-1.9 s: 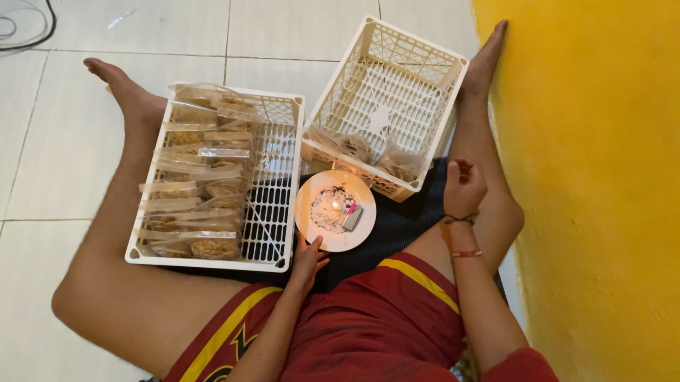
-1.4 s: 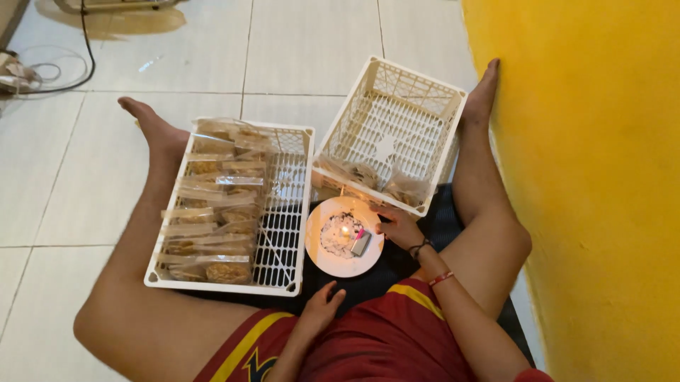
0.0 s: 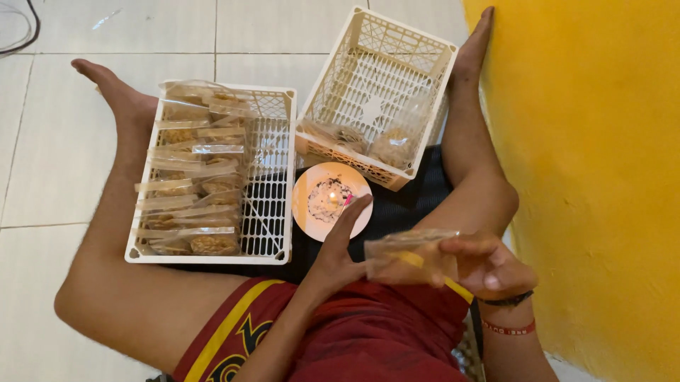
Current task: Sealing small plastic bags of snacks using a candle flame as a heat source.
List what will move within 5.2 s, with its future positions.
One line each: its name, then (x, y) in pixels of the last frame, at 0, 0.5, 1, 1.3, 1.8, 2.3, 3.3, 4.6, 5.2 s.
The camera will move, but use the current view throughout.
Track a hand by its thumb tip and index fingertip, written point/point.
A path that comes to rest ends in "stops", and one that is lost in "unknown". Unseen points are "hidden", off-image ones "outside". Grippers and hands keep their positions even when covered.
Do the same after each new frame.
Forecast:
clear plastic bag with a round brown cracker: (409, 258) (382, 225) (369, 228) (371, 231) (375, 250) (375, 247) (357, 244) (380, 276) (380, 272)
left hand: (388, 268)/(373, 202) (378, 255)/(375, 257) (364, 254)/(369, 247) (361, 258)/(365, 252) (359, 273)/(363, 242) (352, 224)/(364, 217) (330, 239)/(351, 228) (361, 287)/(366, 254) (347, 278)/(365, 267)
right hand: (492, 290)/(445, 240) (456, 222)/(450, 175) (392, 231)/(385, 211) (403, 210)/(394, 198) (388, 222)/(376, 216) (401, 223)/(388, 219) (383, 234)/(367, 219) (409, 270)/(389, 250) (407, 263)/(390, 256)

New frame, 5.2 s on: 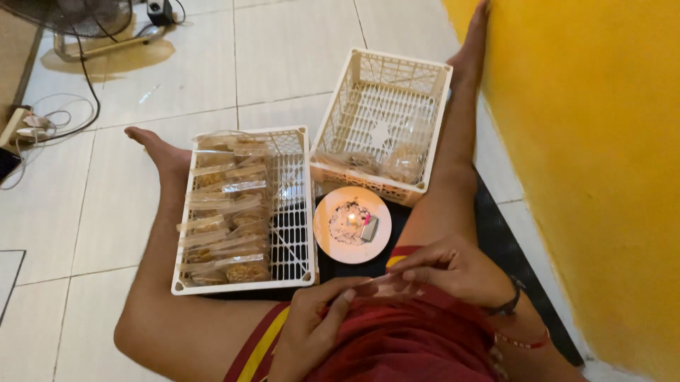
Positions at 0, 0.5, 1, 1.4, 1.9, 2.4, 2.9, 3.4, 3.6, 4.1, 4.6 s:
clear plastic bag with a round brown cracker: (385, 290) (378, 279) (389, 268) (405, 257) (400, 266) (392, 277) (391, 289) (389, 289) (386, 290) (386, 292) (389, 302)
left hand: (351, 298)/(368, 285) (348, 273)/(367, 266) (354, 255)/(380, 249) (375, 253)/(391, 245) (373, 256)/(390, 252) (360, 268)/(379, 261) (356, 277)/(376, 266) (353, 274)/(370, 267) (351, 271)/(367, 267) (346, 277)/(367, 270) (349, 297)/(369, 292)
right hand: (410, 278)/(393, 272) (408, 264)/(390, 251) (413, 246)/(399, 240) (428, 235)/(410, 242) (413, 258)/(400, 248) (413, 266)/(397, 257) (414, 276)/(392, 266) (418, 281)/(394, 264) (415, 280)/(390, 265) (422, 279)/(400, 268) (437, 304)/(411, 292)

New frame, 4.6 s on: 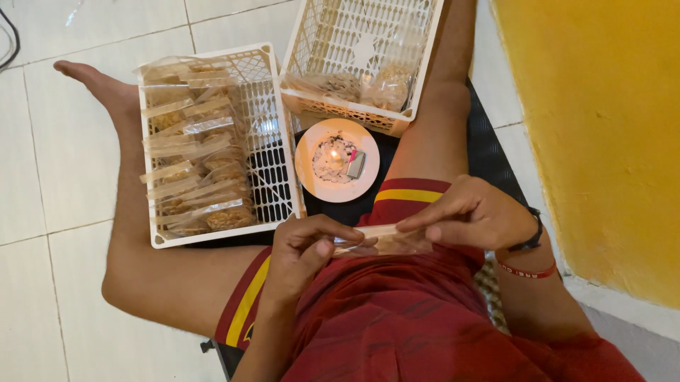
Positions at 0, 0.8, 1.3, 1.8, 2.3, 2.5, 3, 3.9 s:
clear plastic bag with a round brown cracker: (382, 241) (376, 214) (373, 242) (373, 233) (364, 241) (361, 251) (350, 235) (342, 257)
left hand: (337, 240)/(361, 232) (347, 233)/(356, 218) (362, 253)/(372, 238) (374, 249)/(367, 247) (366, 275)/(362, 248) (350, 268)/(350, 255) (339, 255)/(342, 254) (331, 283)/(331, 277)
right hand: (435, 239)/(406, 229) (423, 218)/(405, 206) (395, 251)/(382, 241) (393, 249)/(379, 242) (385, 258)/(371, 248) (369, 259)/(363, 249) (367, 246)/(348, 219) (379, 260)/(371, 255)

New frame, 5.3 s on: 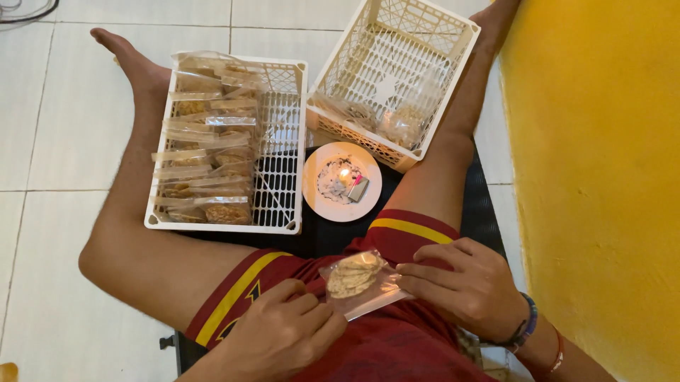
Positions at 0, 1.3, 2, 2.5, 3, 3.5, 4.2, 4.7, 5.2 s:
clear plastic bag with a round brown cracker: (361, 283) (382, 269) (379, 287) (370, 290) (373, 307) (379, 305) (376, 297) stops
left hand: (335, 322)/(330, 319) (375, 289)/(375, 283) (359, 299)/(355, 299) (361, 315)/(357, 314) (351, 329)/(345, 332) (348, 329)/(346, 324) (339, 320)/(339, 311) stops
right hand: (407, 290)/(403, 281) (418, 293)/(403, 277) (414, 343)/(404, 264) (388, 312)/(385, 301) (406, 324)/(401, 312) (421, 317)/(411, 303) (416, 309)/(409, 295) (418, 303)/(407, 292) (424, 303)/(411, 290)

